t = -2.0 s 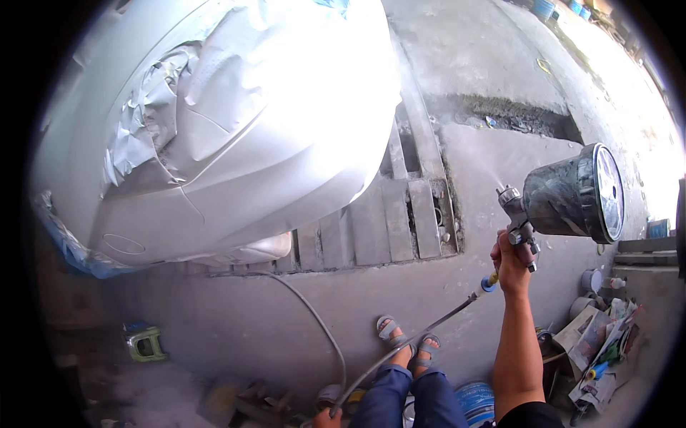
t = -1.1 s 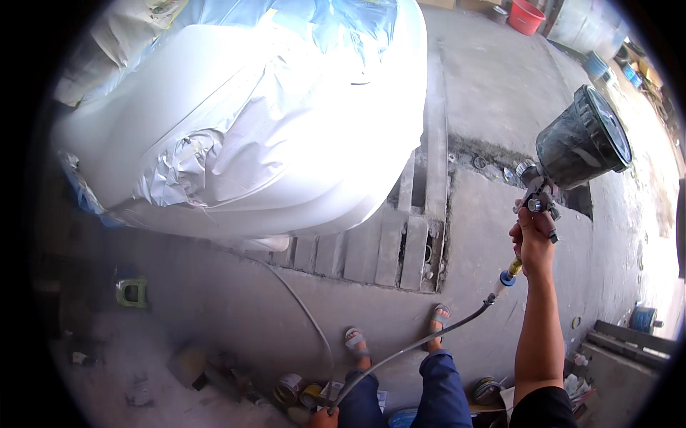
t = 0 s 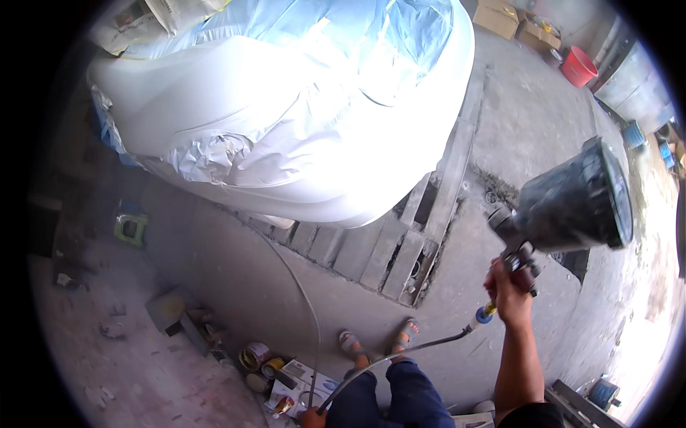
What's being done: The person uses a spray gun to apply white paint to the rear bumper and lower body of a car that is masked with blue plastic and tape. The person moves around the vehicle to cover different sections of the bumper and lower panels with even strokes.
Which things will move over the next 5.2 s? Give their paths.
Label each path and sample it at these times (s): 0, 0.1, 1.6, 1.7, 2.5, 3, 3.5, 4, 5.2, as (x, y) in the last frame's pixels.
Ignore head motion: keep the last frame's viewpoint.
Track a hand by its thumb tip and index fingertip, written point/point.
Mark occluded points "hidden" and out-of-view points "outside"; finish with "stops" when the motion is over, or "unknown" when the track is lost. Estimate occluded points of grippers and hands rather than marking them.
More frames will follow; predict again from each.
spray gun with black paint cup: (552, 217) (522, 246) (572, 172) (566, 179) (554, 199) (477, 250) (492, 218) (442, 275) (458, 228)
gray air hose: (394, 354) (387, 367) (460, 314) (459, 315) (463, 315) (430, 321) (446, 304) (451, 317) (427, 337)
left hand: (326, 411)/(321, 415) (324, 414)/(318, 417) (410, 403)/(404, 406) (415, 404)/(409, 407) (446, 386)/(442, 390) (407, 370)/(405, 371) (420, 350)/(420, 352) (437, 350)/(434, 351) (403, 375)/(401, 376)
right hand: (496, 265)/(494, 267) (471, 299)/(469, 295) (538, 210)/(533, 214) (533, 217)/(529, 220) (514, 226)/(513, 221) (459, 257)/(458, 254) (468, 233)/(470, 224) (456, 261)/(453, 248) (441, 266)/(437, 254)

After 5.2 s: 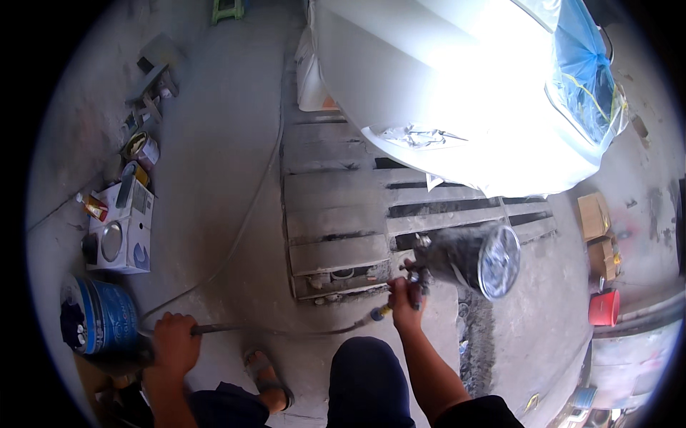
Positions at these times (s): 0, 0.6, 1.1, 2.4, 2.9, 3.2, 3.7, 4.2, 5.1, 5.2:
spray gun with black paint cup: (463, 260) (500, 278) (345, 204) (491, 265) (509, 281) (506, 285) (483, 287) (535, 304) (572, 287) (568, 291)
gray air hose: (281, 333) (286, 338) (308, 340) (313, 347) (329, 345) (334, 345) (331, 342) (349, 334) (383, 332) (386, 332)
left hand: (196, 335)/(192, 333) (214, 349)/(210, 344) (259, 388)/(258, 372) (238, 365)/(236, 357) (240, 358)/(236, 353) (236, 360)/(230, 354) (236, 357)/(230, 349) (229, 357)/(223, 348) (230, 351)/(219, 345) (235, 351)/(224, 345)
right hand: (397, 280)/(406, 265) (438, 291)/(437, 295) (369, 248)/(376, 224) (441, 292)/(444, 290) (461, 298)/(465, 294) (456, 302)/(456, 304) (441, 298)/(451, 286) (482, 296)/(482, 293) (534, 286)/(523, 290) (528, 288)/(520, 290)

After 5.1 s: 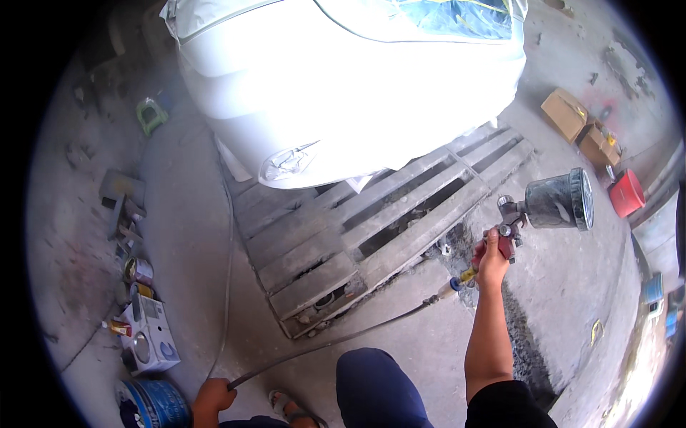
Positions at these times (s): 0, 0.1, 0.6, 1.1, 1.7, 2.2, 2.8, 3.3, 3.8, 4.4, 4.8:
spray gun with black paint cup: (542, 205) (542, 211) (466, 217) (505, 229) (311, 384) outside outside (528, 345) (540, 331) (529, 340) (412, 381)
gray air hose: (327, 343) (331, 342) (325, 362) (353, 345) (203, 417) outside outside (360, 423) (371, 412) outside outside
left hand: (235, 394)/(229, 392) (238, 393)/(231, 391) (254, 396)/(247, 393) (279, 388)/(272, 386) (269, 422)/(269, 419) outside outside outside outside outside outside
right hand: (491, 230)/(484, 240) (487, 235)/(483, 241) (430, 263)/(433, 269) (461, 260)/(463, 254) (345, 351)/(327, 324) outside outside (459, 375)/(465, 360) (475, 356)/(475, 346) (449, 373)/(437, 377) (334, 410)/(332, 398)

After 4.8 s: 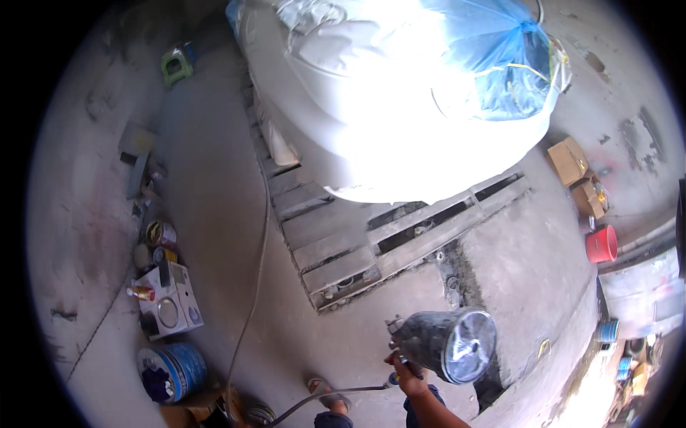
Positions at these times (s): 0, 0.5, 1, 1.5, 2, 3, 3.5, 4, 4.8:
spray gun with black paint cup: (437, 342) (483, 264) (565, 215) (540, 204) (581, 178) (551, 148) (548, 129) (547, 173) (570, 167)
gray air hose: (327, 393) (375, 360) (454, 319) (439, 358) (491, 334) (477, 377) (435, 356) (431, 365) (481, 347)
left hand: outside/(252, 427) (287, 424)/(279, 425) (373, 406)/(360, 410) (340, 426)/outside (388, 413)/(371, 418) outside outside outside (389, 427)/outside
right hand: (395, 358)/(394, 352) (450, 291)/(445, 290) (538, 235)/(535, 244) (521, 243)/(515, 251) (565, 209)/(560, 211) (540, 193)/(532, 199) (525, 169)/(506, 174) (520, 204)/(504, 204) (556, 196)/(548, 206)

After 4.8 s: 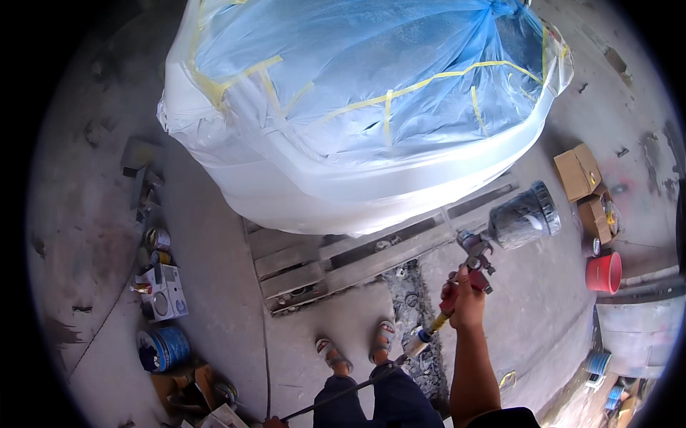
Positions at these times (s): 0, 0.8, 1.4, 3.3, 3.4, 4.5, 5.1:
spray gun with black paint cup: (508, 227) (485, 177) (537, 163) (562, 290) (561, 294) (472, 420) outside
gray air hose: (343, 393) (389, 386) (424, 370) (406, 372) (403, 374) (295, 377) (275, 389)
left hand: (290, 422)/(279, 422) (323, 409)/(309, 414) (348, 397)/(336, 400) (343, 404)/(337, 404) (339, 404)/(334, 405) (255, 376)/(251, 375) (239, 381)/(235, 378)
right hand: (466, 268)/(457, 276) (460, 238)/(456, 250) (515, 217)/(513, 228) (526, 304)/(522, 299) (523, 307)/(520, 302) (400, 398)/(423, 378) (390, 426)/(406, 399)

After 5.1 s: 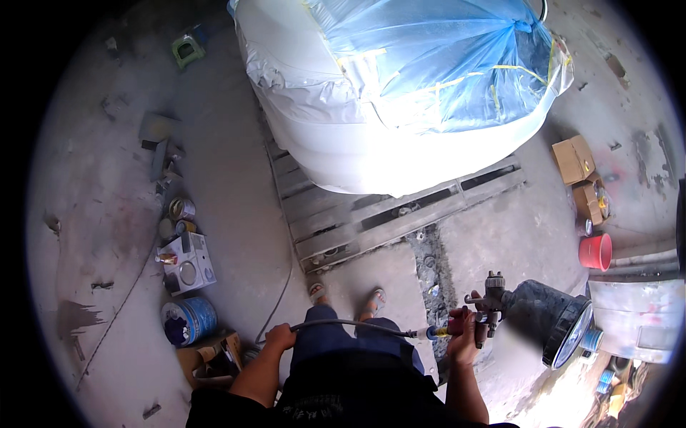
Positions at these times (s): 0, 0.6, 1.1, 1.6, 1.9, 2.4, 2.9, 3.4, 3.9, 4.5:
spray gun with black paint cup: (530, 317) (439, 385) outside outside outside outside (532, 403) (558, 369) (588, 348) (614, 231)
gray air hose: (352, 323) (278, 345) (262, 356) (267, 384) (280, 389) (312, 373) (356, 385) (381, 423) (418, 389) (475, 319)
left hand: (296, 333)/(289, 332) (243, 340)/(243, 338) (234, 339)/(235, 336) (234, 354)/(231, 348) (244, 356)/(238, 349) (267, 343)/(261, 337) (297, 374)/(288, 372) outside (364, 415)/(360, 419) (397, 352)/(390, 356)
right hand: (474, 313)/(476, 297) (367, 363)/(382, 342) (337, 400)/(359, 380) outside outside outside/(448, 425) (486, 400)/(493, 384) (507, 391)/(505, 370) (540, 364)/(541, 363) (582, 257)/(572, 262)

